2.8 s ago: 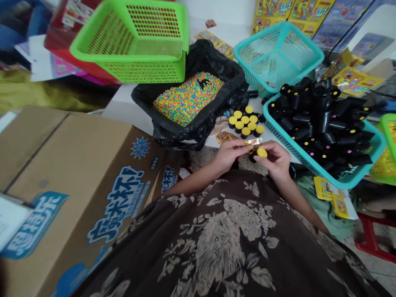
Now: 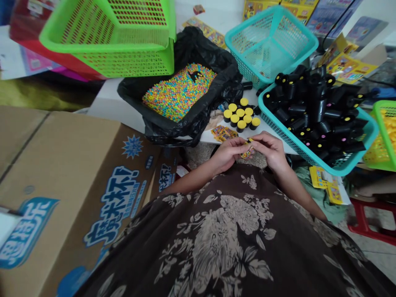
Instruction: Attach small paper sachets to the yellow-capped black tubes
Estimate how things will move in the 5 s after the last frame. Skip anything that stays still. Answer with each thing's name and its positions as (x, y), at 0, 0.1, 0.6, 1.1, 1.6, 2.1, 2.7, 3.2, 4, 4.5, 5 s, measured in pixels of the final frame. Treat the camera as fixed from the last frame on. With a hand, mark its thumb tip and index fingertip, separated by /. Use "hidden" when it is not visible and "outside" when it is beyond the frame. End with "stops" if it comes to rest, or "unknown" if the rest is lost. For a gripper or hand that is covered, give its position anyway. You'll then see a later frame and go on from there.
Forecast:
yellow-capped black tube: (250, 146) (250, 146) (251, 143) (254, 143) (255, 141) (255, 139) (255, 138) (254, 139) (255, 118) hidden hidden
small yellow printed sachet: (247, 152) (246, 152) (246, 148) (246, 150) (251, 134) (253, 135) (255, 133) (255, 132) (253, 109) hidden hidden
left hand: (252, 147)/(248, 148) (252, 147)/(247, 148) (252, 139)/(249, 142) (255, 138)/(250, 142) (256, 136)/(252, 131) (253, 130)/(253, 131) (255, 129)/(254, 132) (257, 133)/(255, 138) (263, 104)/(252, 109) (262, 70)/(263, 61) (266, 54)/(268, 55)
right hand: (250, 143)/(250, 142) (252, 143)/(251, 141) (247, 146)/(243, 133) (248, 149)/(248, 137) (253, 147)/(257, 133) (254, 146)/(255, 133) (255, 144)/(256, 132) (258, 144)/(253, 136) (262, 143)/(260, 141) stops

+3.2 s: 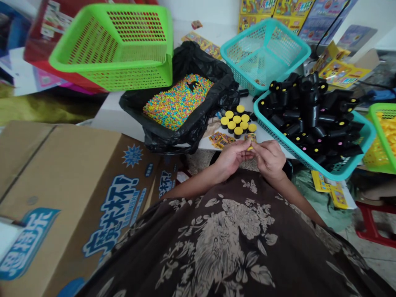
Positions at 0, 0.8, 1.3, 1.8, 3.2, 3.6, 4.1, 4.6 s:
yellow-capped black tube: (251, 145) (250, 125) hidden hidden hidden hidden hidden hidden
small yellow printed sachet: (251, 139) (248, 117) hidden hidden hidden hidden hidden hidden
yellow-capped black tube: (252, 129) (252, 129) (252, 129) (252, 129) (252, 129) (252, 129) (253, 128) (246, 156)
small yellow printed sachet: hidden hidden hidden hidden (227, 141) (237, 151) (235, 146) (237, 154)
left hand: (253, 139)/(251, 144) (257, 112)/(247, 116) (257, 78)/(258, 69) (260, 63)/(262, 64) (222, 142)/(225, 143) (235, 156)/(235, 143) (240, 146)/(233, 150) (243, 154)/(236, 154)
right hand: (255, 150)/(249, 142) (259, 149)/(257, 147) (258, 147)/(256, 148) (260, 147)/(257, 149) (241, 146)/(242, 150) (237, 147)/(242, 148) (251, 133)/(254, 123) (242, 156)/(239, 148)

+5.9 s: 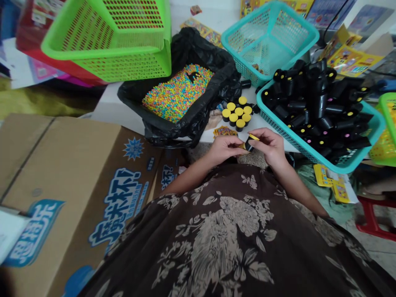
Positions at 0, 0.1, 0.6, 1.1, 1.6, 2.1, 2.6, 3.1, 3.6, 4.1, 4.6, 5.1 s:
yellow-capped black tube: (251, 142) (251, 141) (253, 140) (253, 142) (253, 140) (254, 141) (255, 142) (255, 140) (260, 139) (251, 149) (262, 145) (254, 147)
small yellow printed sachet: (244, 147) (244, 146) (247, 152) (249, 154) (249, 153) (247, 154) (249, 154) (249, 152) (247, 150) (246, 141) (247, 147) (245, 150)
left hand: (251, 153)/(243, 150) (251, 152)/(244, 149) (251, 148)/(250, 148) (250, 148)/(253, 151) (250, 147)/(251, 152) (249, 146)/(249, 153) (252, 146)/(253, 152) (249, 144)/(245, 147) (249, 141)/(245, 147) (247, 140)/(246, 142) (250, 149)/(239, 151) (253, 156)/(244, 152)
right hand: (248, 141)/(249, 136) (247, 142)/(249, 135) (248, 141)/(252, 137) (249, 138)/(254, 139) (253, 135)/(256, 136) (252, 139)/(258, 137) (251, 140)/(258, 140) (255, 135)/(260, 137) (260, 134)/(263, 135) (246, 149)/(249, 147) (261, 140)/(259, 137) (251, 144)/(254, 140)

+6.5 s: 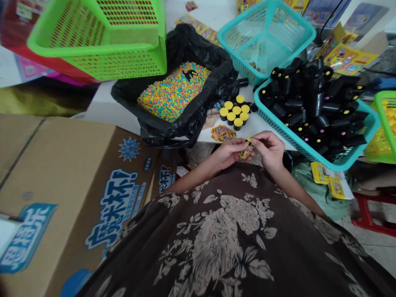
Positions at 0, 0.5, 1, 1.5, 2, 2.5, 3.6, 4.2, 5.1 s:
small yellow printed sachet: (246, 151) (242, 150) (244, 149) (241, 149) (244, 147) (246, 137) (243, 136) (245, 139) (249, 134)
left hand: (249, 146)/(249, 148) (247, 140)/(247, 145) (249, 142)/(246, 143) (247, 136)/(240, 139) (248, 130)/(246, 144) (250, 129)/(246, 134) (252, 134)/(242, 134) (255, 137)/(242, 134) (252, 131)/(249, 139)
right hand: (252, 139)/(254, 142) (249, 144)/(247, 143) (253, 140)/(250, 140) (244, 147)/(243, 140) (250, 148)/(249, 144) (249, 146)/(249, 135) (243, 148)/(247, 134) (242, 149)/(247, 134) (250, 143)/(247, 136)

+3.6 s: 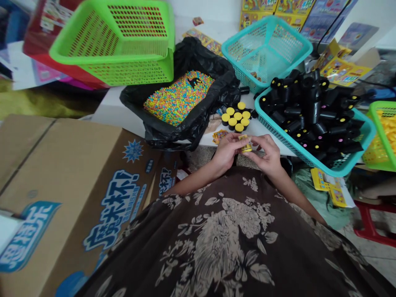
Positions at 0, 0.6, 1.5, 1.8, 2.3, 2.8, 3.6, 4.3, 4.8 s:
yellow-capped black tube: (246, 147) (247, 148) (250, 145) (245, 130) hidden hidden hidden hidden hidden
small yellow printed sachet: (244, 140) (246, 143) (249, 139) (243, 125) hidden hidden hidden hidden hidden
yellow-capped black tube: (239, 129) (239, 129) (239, 129) (239, 129) (239, 129) (239, 129) (240, 129) (245, 148) (248, 149)
small yellow printed sachet: hidden hidden hidden hidden hidden hidden (225, 137) (236, 139) (238, 142)
left hand: (252, 138)/(243, 138) (255, 141)/(243, 139) (253, 136)/(249, 143) (252, 121)/(243, 124) (249, 62)/(251, 54) (256, 54)/(254, 54) (222, 136)/(222, 138) (236, 141)/(238, 146) (246, 145)/(239, 143)
right hand: (244, 152)/(247, 139) (243, 153)/(248, 139) (251, 148)/(247, 141) (255, 146)/(254, 140) (254, 145)/(253, 145) (256, 146)/(253, 146) (237, 131)/(240, 129) (241, 146)/(246, 144) (241, 148)/(249, 145)

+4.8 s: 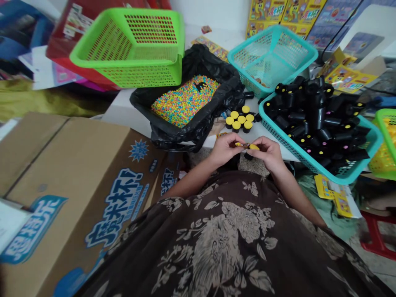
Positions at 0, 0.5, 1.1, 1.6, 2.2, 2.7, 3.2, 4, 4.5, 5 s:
yellow-capped black tube: (252, 152) (254, 154) (253, 157) (253, 155) (252, 154) (256, 152) (250, 154) (257, 151) (263, 149) (255, 151)
small yellow printed sachet: (242, 145) (245, 149) (244, 149) (242, 147) (246, 140) (247, 146) (245, 149) (251, 144) (247, 149) (246, 155)
left hand: (249, 148)/(243, 146) (249, 156)/(246, 141) (248, 155)/(242, 141) (249, 154)/(239, 142) (249, 143)/(245, 145) (251, 147)/(241, 152) (216, 132)/(215, 126) (254, 145)/(249, 148) (253, 151)/(237, 155) (252, 161)/(242, 160)
right hand: (245, 151)/(252, 149) (251, 152)/(253, 151) (251, 154)/(250, 154) (251, 155)/(253, 150) (245, 156)/(251, 152) (249, 156)/(254, 150) (246, 156)/(253, 152) (252, 153)/(258, 149) (262, 149)/(265, 145) (252, 147)/(256, 148)

